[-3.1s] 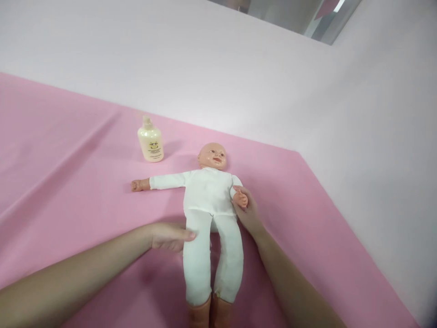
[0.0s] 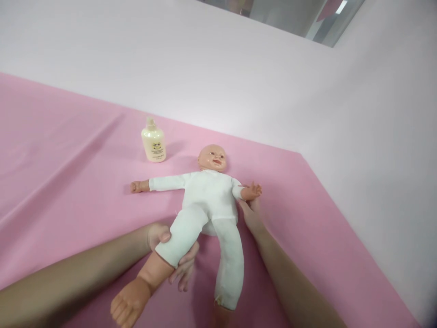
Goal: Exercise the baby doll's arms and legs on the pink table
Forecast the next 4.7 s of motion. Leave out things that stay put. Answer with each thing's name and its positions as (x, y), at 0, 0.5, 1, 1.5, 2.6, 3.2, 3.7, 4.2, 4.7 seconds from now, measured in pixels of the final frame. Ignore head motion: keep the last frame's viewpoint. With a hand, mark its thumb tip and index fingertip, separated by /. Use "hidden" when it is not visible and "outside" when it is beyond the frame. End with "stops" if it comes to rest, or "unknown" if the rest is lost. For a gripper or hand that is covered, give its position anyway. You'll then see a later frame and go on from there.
left hand: (163, 238)/(180, 257) (175, 243)/(184, 264) (160, 279)/(180, 284) (157, 296)/(187, 282) (157, 301)/(192, 289) (156, 302)/(193, 290) (157, 303)/(195, 289) stops

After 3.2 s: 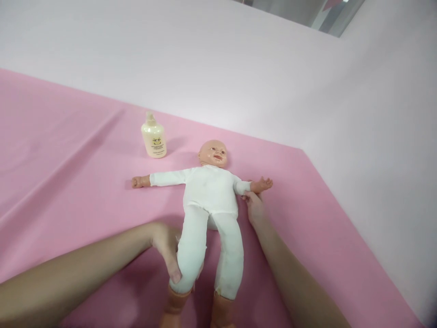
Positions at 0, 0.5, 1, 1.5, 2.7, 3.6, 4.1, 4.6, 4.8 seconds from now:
left hand: (158, 292)/(193, 282) (159, 293)/(195, 281) (161, 294)/(197, 282) (161, 295)/(198, 282) (163, 294)/(199, 279) (163, 294)/(198, 279) (164, 293)/(197, 279) (165, 294)/(198, 280) (169, 291)/(198, 279)

